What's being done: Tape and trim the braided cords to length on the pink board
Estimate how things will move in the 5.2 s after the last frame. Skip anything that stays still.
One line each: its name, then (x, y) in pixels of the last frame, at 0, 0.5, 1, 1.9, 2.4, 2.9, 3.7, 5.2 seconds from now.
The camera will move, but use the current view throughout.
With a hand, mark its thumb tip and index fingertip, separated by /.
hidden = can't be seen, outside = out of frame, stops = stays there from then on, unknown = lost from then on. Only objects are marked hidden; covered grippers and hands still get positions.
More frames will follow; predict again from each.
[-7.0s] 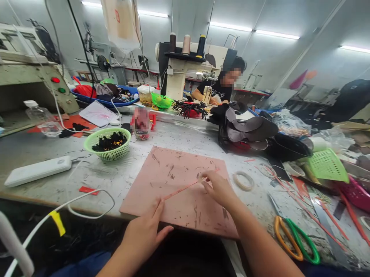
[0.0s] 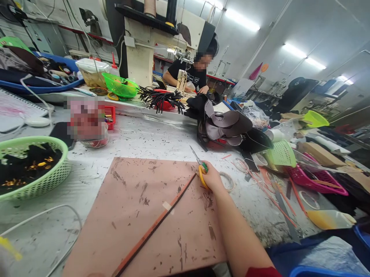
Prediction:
black braided cord: hidden (166, 223) (166, 225) (162, 208) (175, 177) (184, 196) (182, 200) (179, 201)
scissors with green and orange handles: (201, 166) (205, 172) (205, 174) (243, 185) (262, 215) stops
roll of masking tape: (225, 182) (225, 182) (225, 182) (225, 182) (227, 181) (206, 240) (192, 219) outside
right hand: (200, 173)/(200, 162) (201, 177)/(203, 166) (200, 178)/(203, 167) (236, 188)/(242, 177) (231, 189)/(227, 186) (220, 224)/(212, 228) (196, 243)/(183, 230) (177, 267)/(162, 268)

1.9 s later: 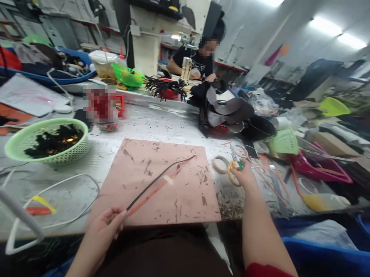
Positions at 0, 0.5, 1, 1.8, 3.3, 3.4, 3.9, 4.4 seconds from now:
black braided cord: (160, 176) (170, 151) (176, 164) (175, 167) (172, 167) (173, 168) (179, 171) (180, 172)
scissors with green and orange handles: (235, 165) (248, 189) stops
roll of masking tape: (221, 164) (220, 162) (191, 194) (181, 181) (188, 219) (189, 223) (208, 221) (200, 222)
left hand: (129, 211)/(125, 215) (156, 181)/(150, 187) (172, 195)/(167, 200) (174, 205)/(168, 208) (169, 208)/(167, 209) (168, 208)/(167, 211) (167, 207)/(162, 209) (168, 207)/(164, 209)
right hand: (229, 168)/(236, 160) (224, 169)/(222, 167) (204, 186)/(199, 190) (184, 198)/(175, 190) (168, 211)/(156, 207) (169, 211)/(157, 209) (177, 204)/(174, 208) (170, 208)/(175, 207)

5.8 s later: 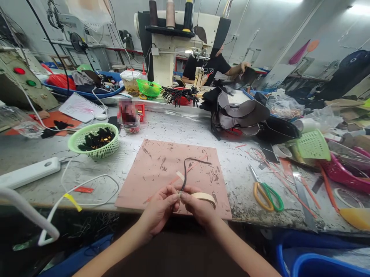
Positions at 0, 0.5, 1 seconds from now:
black braided cord: (185, 163) (203, 187) (205, 186)
left hand: (180, 194)/(174, 198) (183, 196)/(179, 199) (183, 197)/(181, 204)

